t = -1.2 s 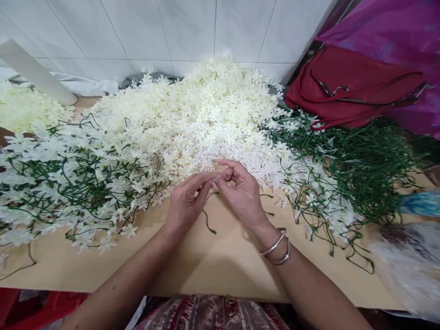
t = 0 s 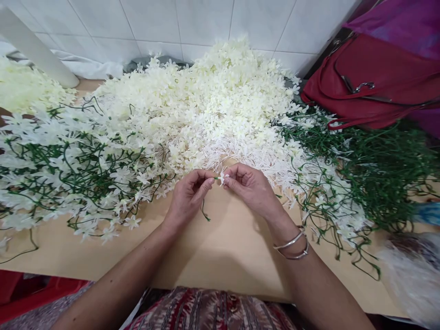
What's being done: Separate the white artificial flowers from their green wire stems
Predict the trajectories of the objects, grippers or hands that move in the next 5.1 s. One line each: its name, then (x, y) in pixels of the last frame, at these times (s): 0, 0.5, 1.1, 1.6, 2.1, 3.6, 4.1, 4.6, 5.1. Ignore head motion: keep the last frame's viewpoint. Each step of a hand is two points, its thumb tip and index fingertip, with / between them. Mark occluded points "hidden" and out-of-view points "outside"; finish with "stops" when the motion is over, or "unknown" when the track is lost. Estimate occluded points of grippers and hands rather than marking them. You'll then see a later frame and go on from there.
green wire stem: (203, 203) (204, 206) (203, 202) (203, 207) (201, 209) (207, 214) (205, 200) stops
small white flower: (222, 177) (219, 182) (219, 178) (218, 179) (218, 180) (226, 185) stops
small white flower: hidden hidden hidden hidden hidden hidden (199, 161) (210, 157) (220, 170)
left hand: (213, 179)/(214, 179) (215, 182)/(215, 184) (215, 180)/(216, 178) (214, 181)/(217, 183) (214, 182)/(216, 184) (218, 185)/(225, 183) (199, 163)/(204, 159) (209, 158)/(208, 155) (222, 170)/(218, 166)
right hand: (221, 179)/(222, 178) (220, 181)/(221, 183) (217, 177)/(219, 179) (217, 179)/(220, 180) (218, 180)/(219, 182) (249, 164)/(246, 167) (241, 164)/(238, 164) (234, 167)/(233, 165) (226, 174)/(229, 175)

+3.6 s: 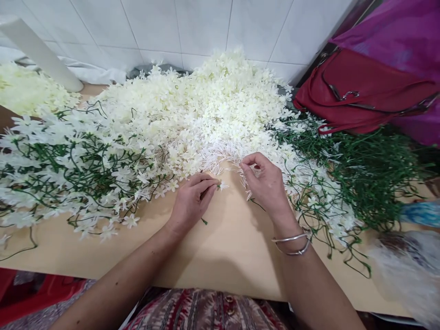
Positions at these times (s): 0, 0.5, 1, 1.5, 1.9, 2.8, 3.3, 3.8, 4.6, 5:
green wire stem: (203, 213) (202, 199) (202, 199) (202, 199) (202, 199) (202, 199) (203, 194) (200, 210) (201, 214) (201, 215)
small white flower: (222, 185) (224, 186) (224, 186) (224, 186) (224, 186) (224, 186) (224, 186) (221, 220) (221, 223) (223, 224)
small white flower: hidden (197, 162) (207, 158) (217, 171) (213, 166) (223, 170) (231, 168) (216, 187) (210, 192) (210, 192)
left hand: (214, 185)/(221, 183) (197, 164)/(202, 160) (206, 159)/(205, 156) (218, 170)/(215, 167) (214, 164)/(211, 163) (214, 179)/(212, 170) (210, 223)/(213, 225) (206, 189)/(207, 191) (207, 192)/(207, 196) (207, 193)/(206, 197)
right hand: (244, 165)/(241, 168) (237, 165)/(233, 165) (230, 167)/(229, 166) (223, 174)/(225, 175) (231, 167)/(236, 164) (228, 170)/(225, 170) (230, 167)/(236, 170) (215, 185)/(218, 187) (210, 189)/(213, 193) (210, 189)/(212, 194)

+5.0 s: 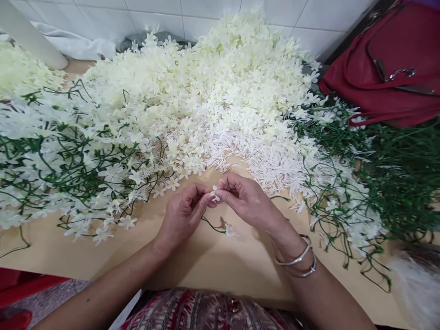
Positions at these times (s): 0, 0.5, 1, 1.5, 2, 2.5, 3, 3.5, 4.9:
green wire stem: (205, 219) (203, 222) (199, 224) (200, 227) (196, 227) (208, 182) hidden hidden hidden
small white flower: (230, 231) (216, 230) (207, 233) (210, 235) (206, 236) hidden hidden hidden hidden
small white flower: (215, 193) (218, 190) (216, 191) (214, 193) (215, 187) (218, 184) hidden hidden hidden
left hand: (212, 195)/(211, 198) (213, 194)/(214, 188) (210, 192)/(214, 195) (210, 192)/(212, 196) (206, 190)/(208, 190) (199, 184)/(210, 180) (192, 160)/(198, 124) (203, 159)/(203, 142) (188, 154)/(191, 147)
right hand: (215, 191)/(218, 196) (217, 190)/(221, 190) (214, 190)/(218, 193) (211, 192)/(216, 195) (225, 179)/(224, 174) (232, 174)/(228, 171) (232, 173)/(228, 171) (259, 155)/(257, 158) (252, 160)/(248, 162)

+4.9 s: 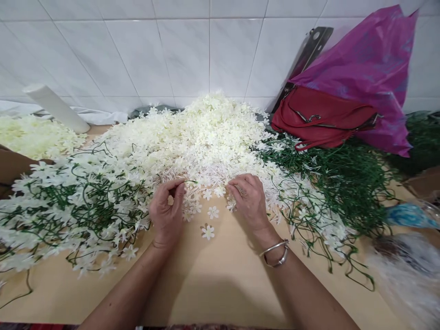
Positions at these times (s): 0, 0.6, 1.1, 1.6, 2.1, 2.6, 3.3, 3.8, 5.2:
small white flower: hidden hidden hidden hidden hidden hidden (215, 193) (219, 191) (246, 189)
left hand: (180, 184)/(183, 179) (190, 196)/(201, 182) (186, 197)/(185, 199) (139, 149)/(132, 116) (206, 186)/(207, 187) (247, 235)/(250, 240) (215, 191)/(213, 190) (218, 190)/(219, 192) (218, 200)/(221, 196)
right hand: (230, 183)/(228, 186) (239, 178)/(233, 179) (223, 187)/(221, 189) (224, 186)/(223, 186) (222, 187)/(220, 187) (246, 172)/(240, 169) (233, 185)/(233, 181) (224, 192)/(223, 192) (244, 187)/(250, 191)

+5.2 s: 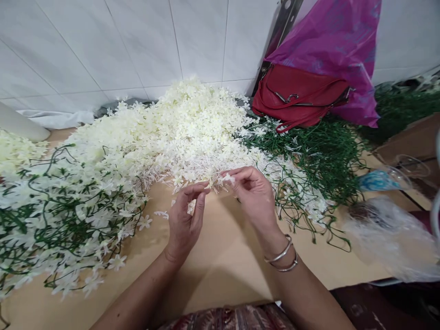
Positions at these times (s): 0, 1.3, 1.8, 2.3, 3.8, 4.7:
green wire stem: hidden (227, 219) (211, 200) (199, 194) (202, 206) (203, 206)
small white flower: (228, 180) (286, 196) hidden hidden (206, 207) (207, 204)
left hand: (202, 194)/(205, 189) (223, 220)/(228, 220) (205, 205)/(213, 191) (193, 193)/(196, 188) (203, 204)/(204, 210) (203, 206)/(206, 208)
right hand: (226, 178)/(232, 181) (259, 165)/(267, 174) unknown

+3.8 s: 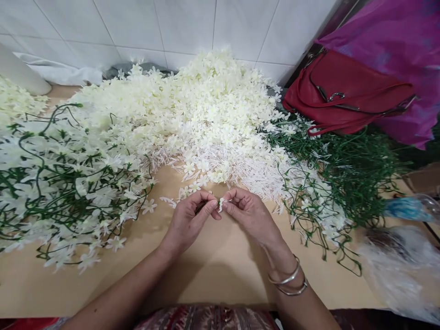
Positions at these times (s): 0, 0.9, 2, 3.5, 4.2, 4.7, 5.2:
green wire stem: (216, 202) (218, 203) (215, 203) (188, 252) (188, 252) (188, 252) (199, 253)
small white flower: (221, 204) (222, 203) (205, 197) (223, 267) stops
small white flower: hidden hidden hidden (214, 191) (215, 191) (218, 193) (235, 186)
left hand: (218, 200)/(216, 206) (218, 202)/(219, 204) (202, 195)/(201, 192) (209, 192)/(215, 187) (209, 195)/(214, 190) (210, 199)/(216, 192) (204, 226)/(207, 229)
right hand: (219, 202)/(223, 205) (222, 201)/(225, 199) (233, 186)/(234, 187) (219, 193)/(216, 197) (214, 194)/(214, 191) (216, 192)/(214, 189) (235, 186)/(236, 185)

